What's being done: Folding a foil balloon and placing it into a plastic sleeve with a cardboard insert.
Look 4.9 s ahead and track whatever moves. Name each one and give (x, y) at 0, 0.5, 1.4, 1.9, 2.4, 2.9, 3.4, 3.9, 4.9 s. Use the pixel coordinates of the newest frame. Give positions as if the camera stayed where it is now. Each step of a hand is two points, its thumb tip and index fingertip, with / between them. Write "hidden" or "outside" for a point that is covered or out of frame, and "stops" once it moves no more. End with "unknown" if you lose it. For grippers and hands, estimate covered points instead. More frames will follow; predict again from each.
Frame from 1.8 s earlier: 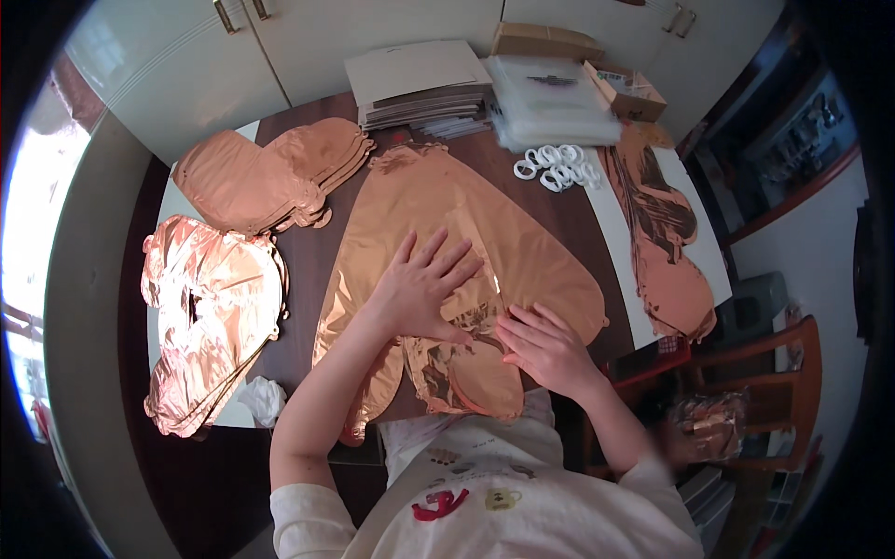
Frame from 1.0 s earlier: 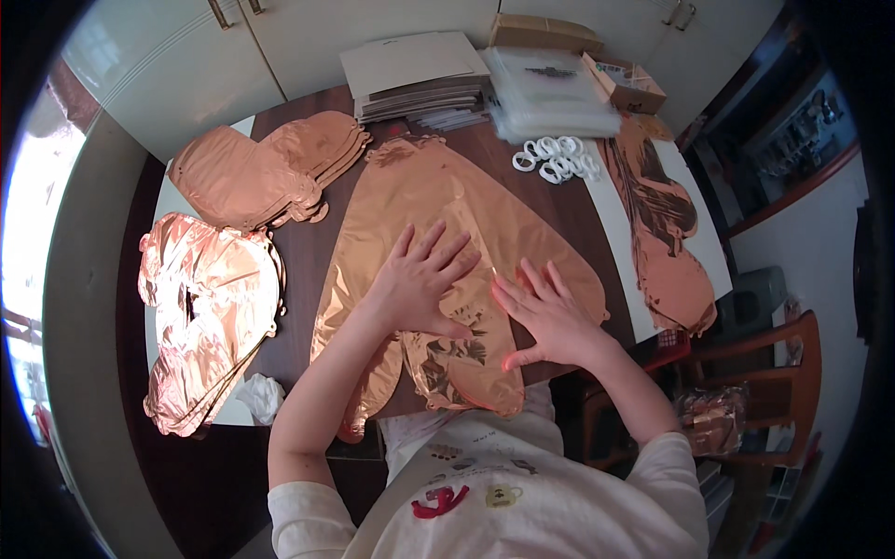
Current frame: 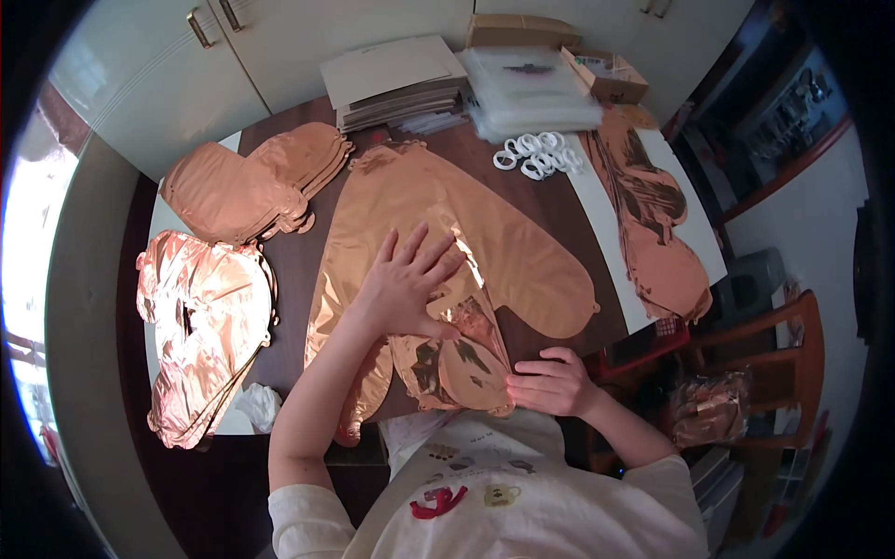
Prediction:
rose gold foil balloon: (435, 271) (435, 270) (435, 269) (437, 275) (445, 281) (448, 279) (422, 284) stops
left hand: (453, 335)/(458, 250) (454, 336)/(460, 250) (455, 335)/(466, 256) (459, 342)/(476, 270) (460, 349)/(474, 279) (461, 343)/(475, 274) (430, 317)/(444, 283) (435, 273)/(430, 228) (436, 279)/(441, 242)
right hand: (518, 393)/(512, 388) (497, 351)/(496, 330) (499, 354)/(486, 279) (512, 340)/(497, 297) (567, 297)/(585, 255) (578, 306)/(593, 297) (447, 371)/(452, 358) (444, 375)/(443, 354) (527, 326)/(502, 320)

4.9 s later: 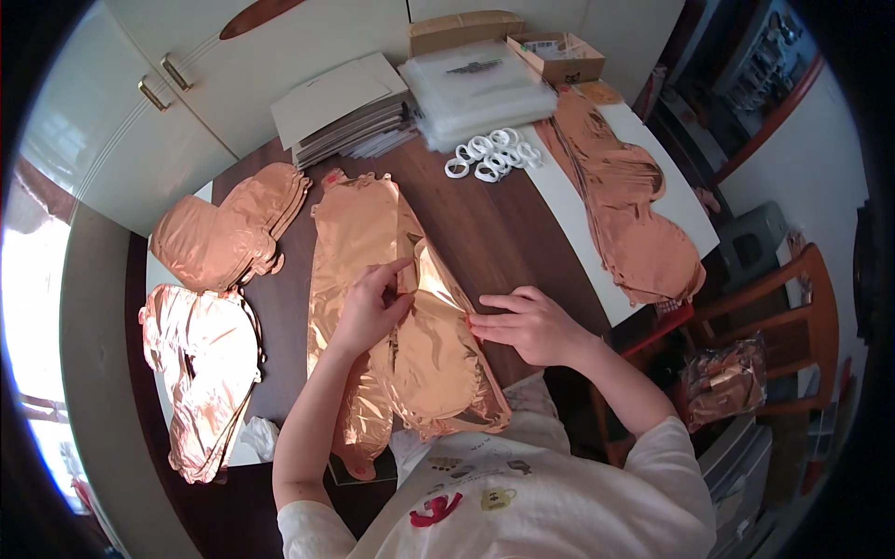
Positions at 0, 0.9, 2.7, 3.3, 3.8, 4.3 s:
left hand: (407, 298)/(406, 261) (410, 231)/(400, 231) (441, 264)/(396, 185) (441, 257)/(394, 178) (442, 257)/(393, 177) (430, 225)/(389, 156)
right hand: (503, 332)/(476, 330) (506, 330)/(474, 327) (503, 333)/(477, 334) (486, 290)/(459, 288) (510, 323)/(480, 325) (515, 334)/(486, 335)

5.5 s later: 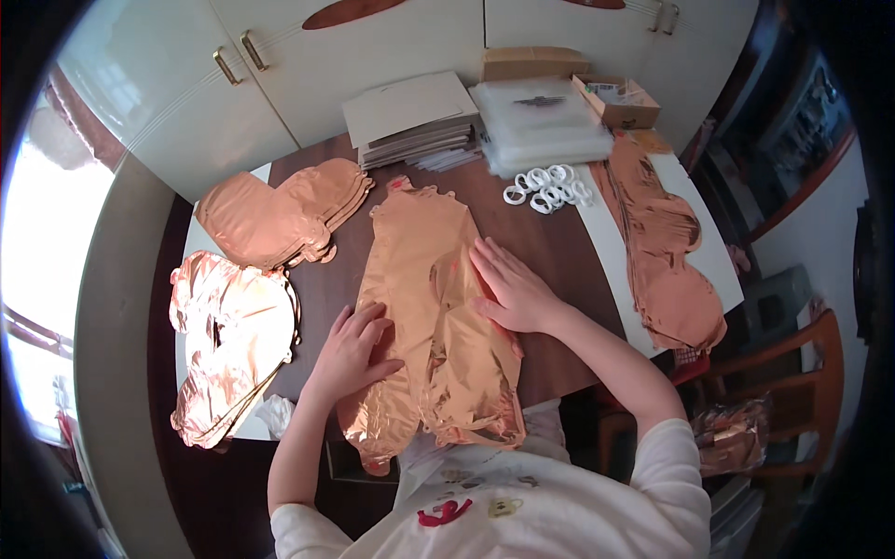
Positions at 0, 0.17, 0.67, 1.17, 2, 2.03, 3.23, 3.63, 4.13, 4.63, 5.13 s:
left hand: (399, 365)/(385, 324) (406, 361)/(394, 320) (427, 354)/(417, 314) (430, 354)/(420, 313) (428, 332)/(417, 296) (435, 339)/(425, 305) (486, 408)/(495, 363) (513, 391)/(527, 341) (520, 434)/(534, 373) (508, 457)/(514, 410) (373, 458)/(370, 444)

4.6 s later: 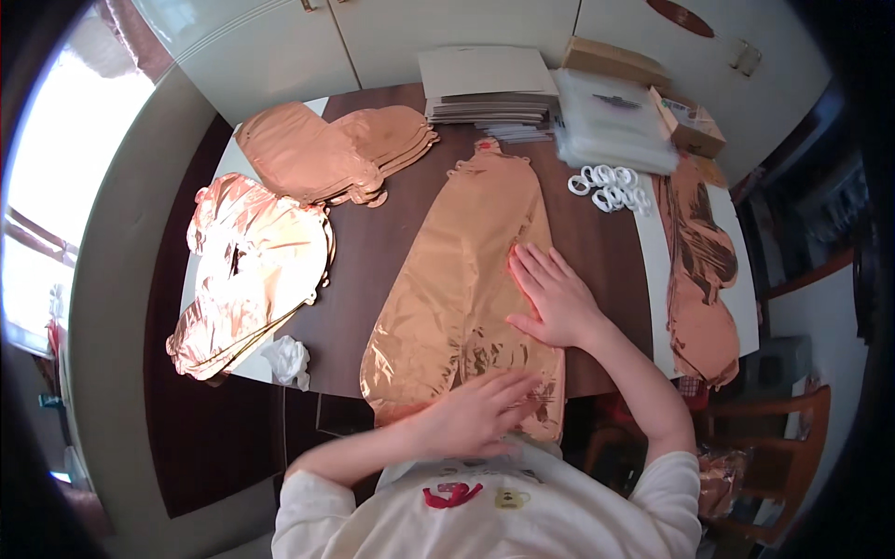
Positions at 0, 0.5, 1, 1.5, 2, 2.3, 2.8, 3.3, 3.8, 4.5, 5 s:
rose gold foil balloon: (475, 286) (474, 286) (496, 281) (501, 279) (505, 282) stops
left hand: (516, 446)/(533, 400) (376, 419)/(375, 404) (493, 409)/(491, 400) (501, 386)/(495, 334) (468, 303)/(469, 239) (471, 295)/(472, 234) (467, 281)/(464, 205) unknown
right hand: (509, 318)/(515, 256) (503, 325)/(517, 257) (508, 320)/(514, 258) (520, 321)/(504, 309) (521, 331)/(512, 318) (520, 331)/(511, 321) (520, 328)/(515, 323) (517, 328)/(513, 320) (519, 328)/(513, 320) (523, 327)/(515, 323) (526, 330)/(513, 325)

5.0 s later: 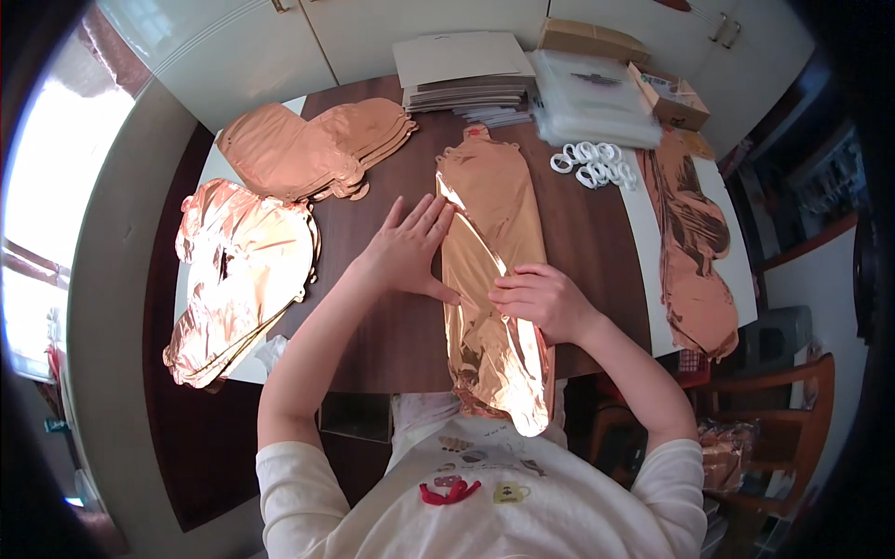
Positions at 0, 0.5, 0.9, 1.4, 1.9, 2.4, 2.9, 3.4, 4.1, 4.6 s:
right hand: (518, 313)/(505, 310) (521, 323)/(508, 315) (541, 301)/(523, 292) (519, 178)/(520, 159) (517, 178)/(516, 159) (498, 221)/(493, 193) (479, 353)/(469, 298) (479, 365)/(467, 296) (478, 370)/(470, 292) (525, 266)/(518, 245)

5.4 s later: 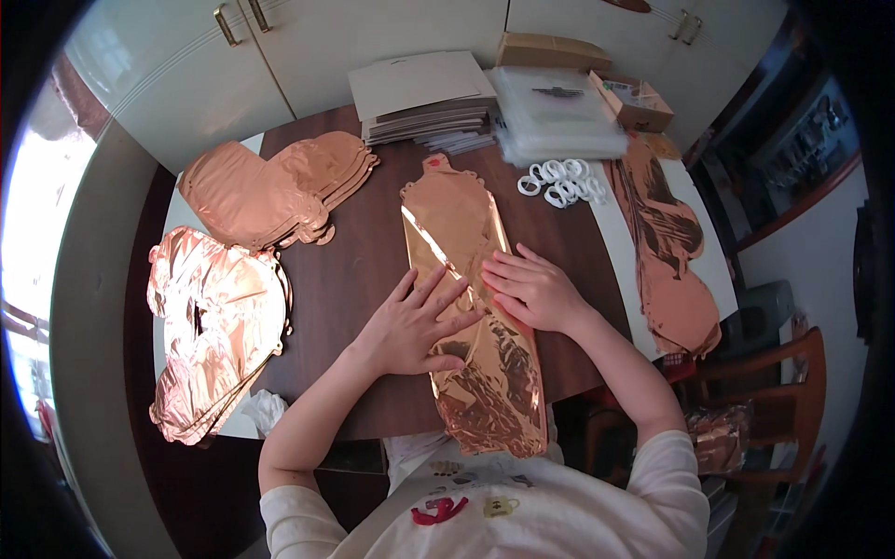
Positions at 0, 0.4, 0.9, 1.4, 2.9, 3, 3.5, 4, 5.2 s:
rose gold foil balloon: (468, 296) (468, 297) (469, 296) (470, 297) (466, 299) (466, 299) (464, 300) (462, 298) (474, 334)
gray cardboard insert: (421, 81) (421, 81) (421, 81) (421, 81) (421, 81) (421, 81) (421, 81) (421, 81) (474, 269)
right hand: (497, 297)/(485, 275) (498, 297)/(484, 277) (497, 302)/(482, 272) (493, 241)/(476, 217) (514, 362)/(504, 328) (514, 362)/(505, 330) (515, 365)/(501, 331) (515, 362)/(502, 328) (542, 337)/(530, 305)

